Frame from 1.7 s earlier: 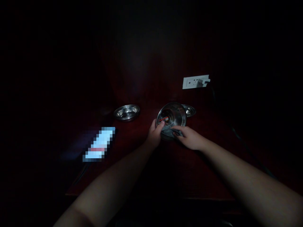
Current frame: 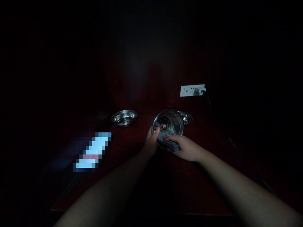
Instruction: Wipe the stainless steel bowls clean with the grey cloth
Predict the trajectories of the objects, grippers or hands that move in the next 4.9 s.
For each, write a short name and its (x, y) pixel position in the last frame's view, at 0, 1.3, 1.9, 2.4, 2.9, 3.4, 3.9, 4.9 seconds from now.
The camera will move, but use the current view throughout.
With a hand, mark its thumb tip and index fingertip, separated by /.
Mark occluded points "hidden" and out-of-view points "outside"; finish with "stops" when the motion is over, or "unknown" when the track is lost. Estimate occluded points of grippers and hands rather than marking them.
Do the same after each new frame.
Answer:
deep stainless steel bowl with sticker: (168, 127) (177, 135) (172, 131) (167, 126) stops
grey cloth: (168, 142) (173, 134) (174, 130) (169, 140) stops
left hand: (159, 127)/(161, 125) (171, 139)/(170, 129) (168, 141)/(165, 125) (165, 135)/(159, 122) (162, 132)/(158, 123) stops
right hand: (169, 150)/(163, 142) (179, 144)/(164, 129) (179, 140)/(168, 127) (174, 145)/(163, 141) (170, 147)/(162, 141) (171, 148)/(163, 141) (172, 146)/(165, 140) (169, 149)/(163, 143)

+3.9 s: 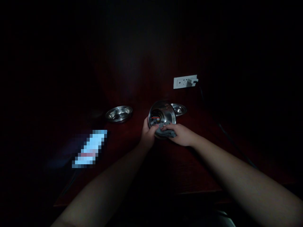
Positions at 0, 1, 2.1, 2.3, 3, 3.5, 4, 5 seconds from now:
deep stainless steel bowl with sticker: (162, 118) (162, 118) (165, 117) (166, 119) (169, 122) (168, 122) (164, 119) (163, 119)
grey cloth: (165, 131) (165, 133) (168, 133) (167, 135) (170, 120) (167, 122) (166, 134) (165, 132)
left hand: (158, 125)/(154, 115) (157, 124)/(154, 116) (165, 129)/(163, 121) (162, 126)/(161, 120) (164, 130)/(163, 119) (163, 129)/(161, 118) (160, 127)/(158, 119) (160, 126)/(158, 119)
right hand: (167, 137)/(161, 132) (165, 140)/(158, 134) (165, 137)/(156, 130) (164, 138)/(155, 129) (171, 130)/(163, 114) (171, 132)/(161, 119) (167, 138)/(157, 133) (169, 136)/(160, 133)

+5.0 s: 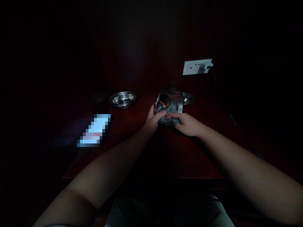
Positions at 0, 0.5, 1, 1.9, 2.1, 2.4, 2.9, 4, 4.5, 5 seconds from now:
right hand: (173, 124)/(164, 120) (170, 129)/(163, 120) (172, 124)/(165, 117) (171, 126)/(164, 121) (170, 126)/(164, 121) (170, 126)/(163, 120) (171, 124)/(164, 116) (171, 124)/(163, 116) (170, 122)/(164, 114) (171, 123)/(163, 119)

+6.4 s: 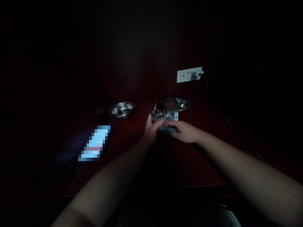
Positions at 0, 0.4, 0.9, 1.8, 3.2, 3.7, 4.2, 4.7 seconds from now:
deep stainless steel bowl with sticker: (166, 113) (165, 112) (165, 112) (166, 111) (166, 113) (166, 112) (165, 120) (171, 135)
grey cloth: (167, 127) (167, 127) (167, 124) (167, 125) (167, 128) (167, 124) (163, 129) (174, 153)
left hand: (163, 120)/(160, 113) (162, 119)/(160, 113) (163, 120)/(161, 113) (163, 119)/(160, 113) (165, 121)/(162, 114) (165, 123)/(162, 114) (157, 121)/(160, 118) (171, 147)/(161, 134)
right hand: (170, 133)/(162, 128) (171, 131)/(161, 127) (173, 131)/(163, 125) (173, 131)/(163, 127) (171, 131)/(164, 129) (170, 129)/(164, 128) (170, 136)/(162, 130) (180, 159)/(166, 150)

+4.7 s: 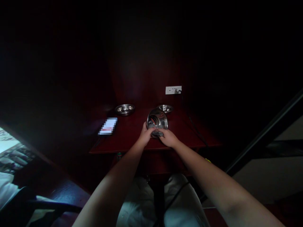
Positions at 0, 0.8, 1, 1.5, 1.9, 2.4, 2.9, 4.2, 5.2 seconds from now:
grey cloth: (158, 133) (157, 133) (157, 133) (155, 132) (155, 133) (155, 131) (155, 124) (155, 130) (156, 131)
right hand: (161, 136)/(153, 131) (161, 136)/(157, 131) (159, 137)/(155, 133) (160, 137)/(155, 130) (159, 138)/(154, 131) (159, 137)/(154, 131) (156, 133)/(155, 125) (156, 134)/(155, 128) (156, 134)/(154, 129)

